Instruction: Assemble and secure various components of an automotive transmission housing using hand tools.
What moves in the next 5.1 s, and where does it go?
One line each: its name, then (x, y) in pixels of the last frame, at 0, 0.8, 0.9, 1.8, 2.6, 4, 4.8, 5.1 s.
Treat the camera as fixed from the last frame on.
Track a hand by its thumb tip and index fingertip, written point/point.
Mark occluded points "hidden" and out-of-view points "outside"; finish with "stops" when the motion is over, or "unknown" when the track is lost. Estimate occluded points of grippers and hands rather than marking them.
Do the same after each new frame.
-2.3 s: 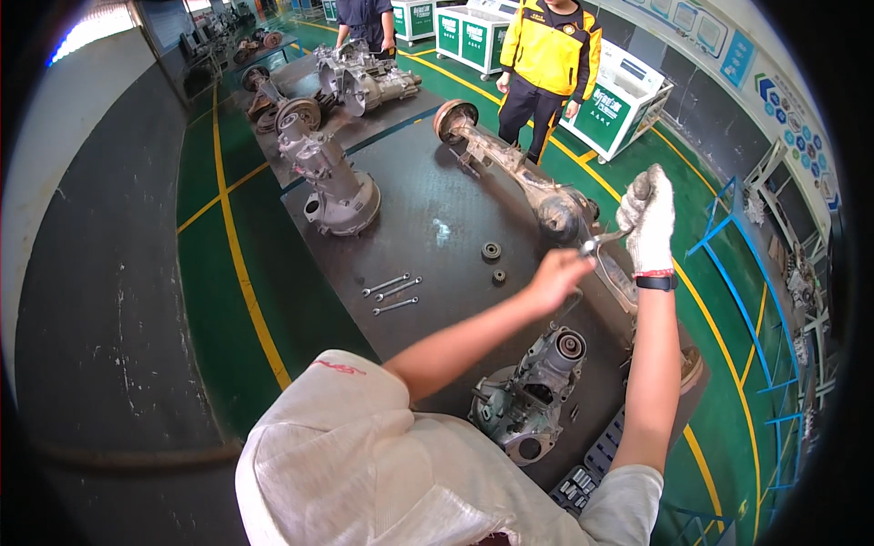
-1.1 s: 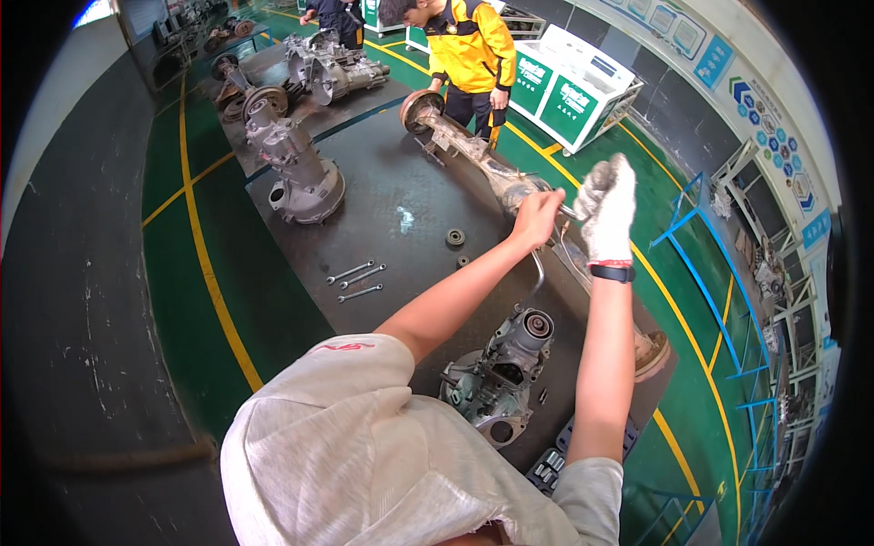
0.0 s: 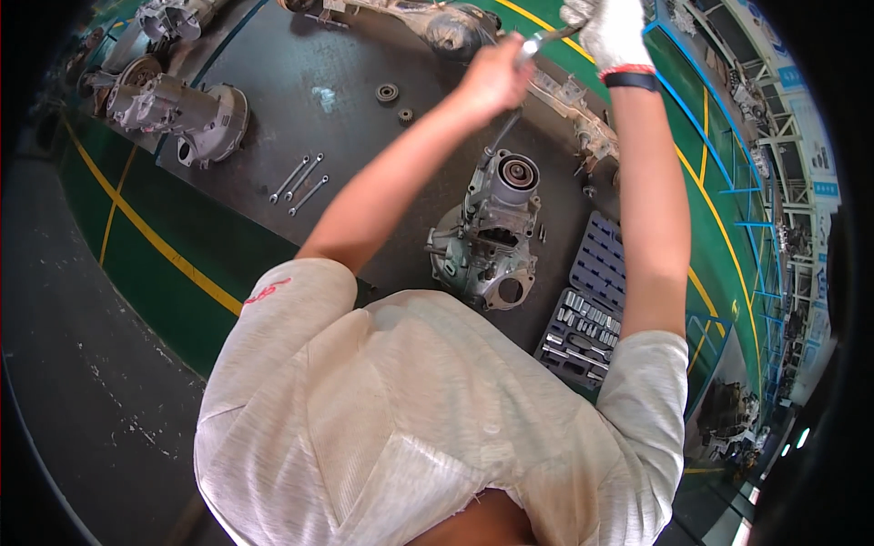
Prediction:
metal crank speed wrench: (511, 79) (518, 79) (489, 70) (502, 61) (550, 103) (494, 56) (397, 133) (395, 135)
left hand: (523, 39)/(523, 72) (525, 45)/(522, 82) (502, 31)/(500, 66) (504, 20)/(526, 51) (574, 97)/(559, 101) (562, 16)/outside (451, 89)/(443, 102) (455, 92)/(458, 94)

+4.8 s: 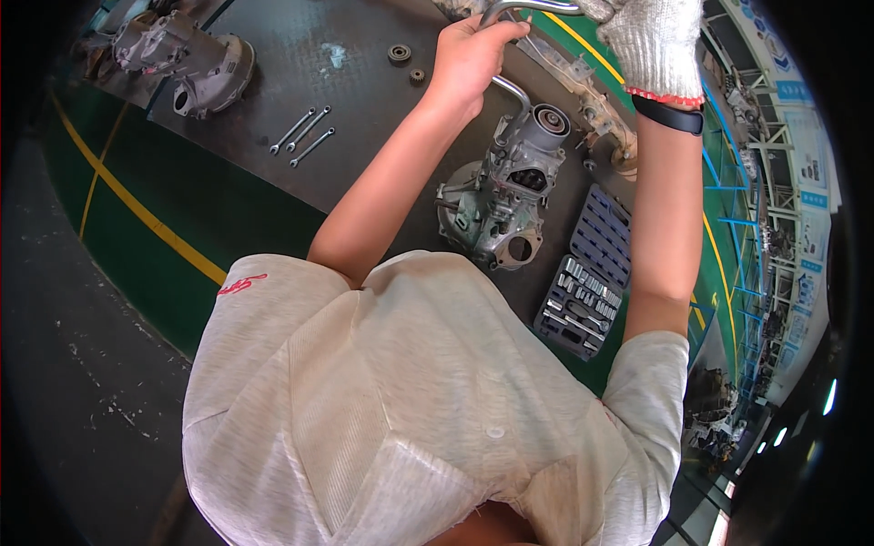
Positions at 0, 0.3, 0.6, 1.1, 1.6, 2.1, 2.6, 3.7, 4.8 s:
metal crank speed wrench: (482, 48) (477, 51) (507, 42) (591, 107) (577, 83) (534, 44) (587, 87) (596, 107) (512, 31)
left hand: (519, 32)/(512, 40) (522, 35)/(523, 39) (538, 26)/(537, 33) (599, 125)/(580, 136) (621, 72)/(632, 70) (573, 50)/(552, 67) (615, 77)/(600, 72) (612, 94)/(596, 100) (546, 26)/(532, 35)

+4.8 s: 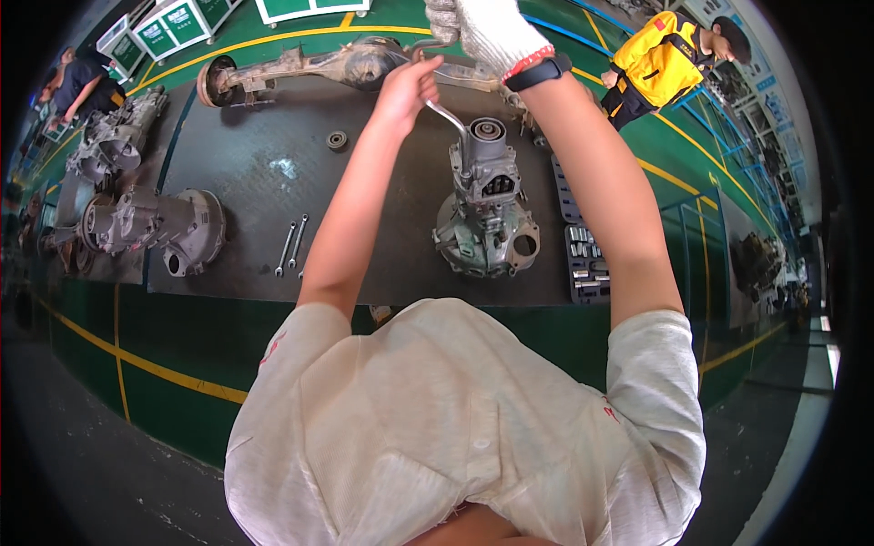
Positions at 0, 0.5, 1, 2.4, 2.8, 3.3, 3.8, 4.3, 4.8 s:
metal crank speed wrench: (417, 85) (424, 99) (422, 99) (411, 101) (484, 123) (507, 106) (450, 75) (420, 107) (523, 119)
left hand: (437, 61)/(432, 75) (456, 82)/(457, 79) (445, 88)/(448, 89) (420, 80)/(416, 95) (496, 109)/(485, 128) (519, 98)/(513, 101) (464, 56)/(462, 63) (450, 90)/(426, 108) (555, 103)/(544, 109)

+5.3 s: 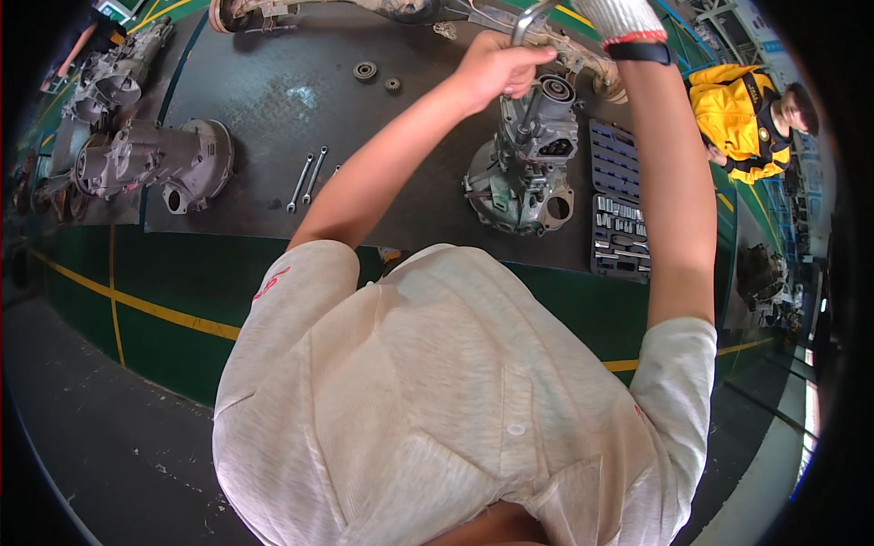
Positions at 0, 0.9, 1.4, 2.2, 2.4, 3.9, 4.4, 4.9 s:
metal crank speed wrench: (513, 61) (492, 31) (499, 30) outside (604, 48) (399, 289) (330, 243) (398, 165)
left hand: (552, 58)/(519, 78) outside/(507, 15) outside/(500, 3) outside (618, 11)/(573, 45) (375, 261)/(400, 301) (314, 221)/(335, 254) (371, 121)/(385, 194)

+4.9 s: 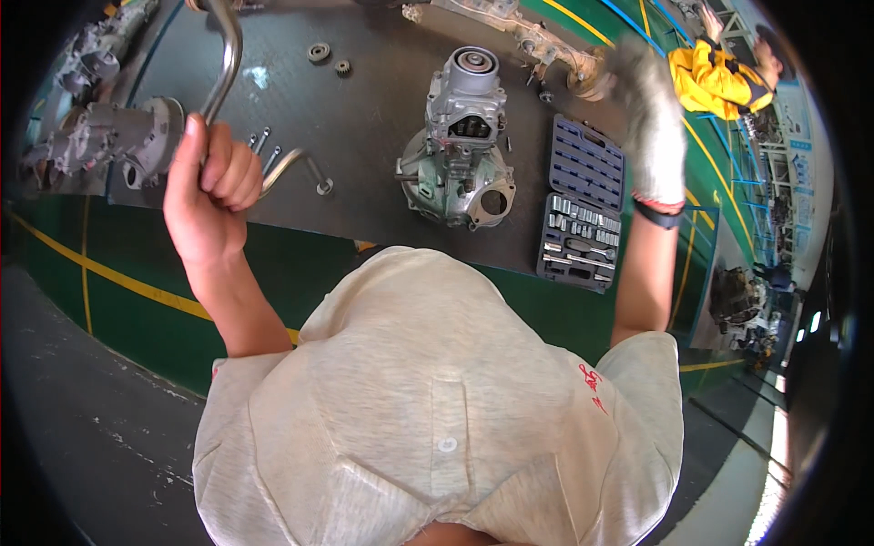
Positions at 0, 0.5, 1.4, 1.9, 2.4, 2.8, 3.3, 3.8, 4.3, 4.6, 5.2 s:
metal crank speed wrench: (216, 157) (617, 66) (501, 18) (609, 71) (562, 73) (568, 63) (576, 52) (583, 43) (589, 53) (522, 11) (600, 65)
left hand: (188, 120)/(204, 186) outside/(601, 32) outside/(475, 7) (585, 10)/(596, 56) (541, 13)/(552, 66) (556, 7)/(566, 13) outside/(551, 4) outside/(566, 26) (580, 11)/(570, 56) outside (600, 29)/(581, 23)

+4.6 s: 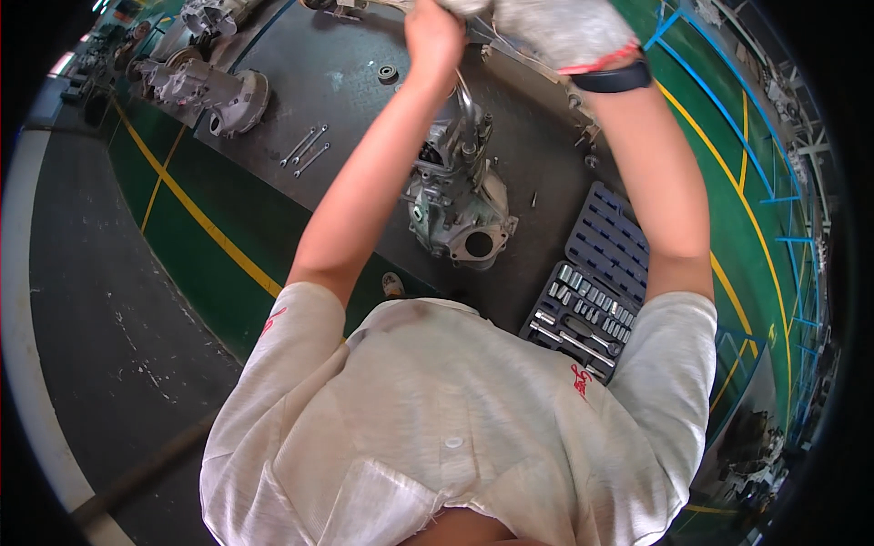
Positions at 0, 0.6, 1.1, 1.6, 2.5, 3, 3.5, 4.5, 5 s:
metal crank speed wrench: (445, 38) (523, 83) (557, 94) (518, 98) (447, 54) (466, 45) (488, 57) (535, 88) (513, 71)
left hand: outside/(456, 16) (557, 53)/(540, 49) (590, 82)/(568, 88) (549, 102)/(529, 112) (502, 45)/(487, 69) (501, 36)/(492, 52) (477, 67)/(477, 59) (574, 77)/(572, 80) (569, 53)/(572, 39)

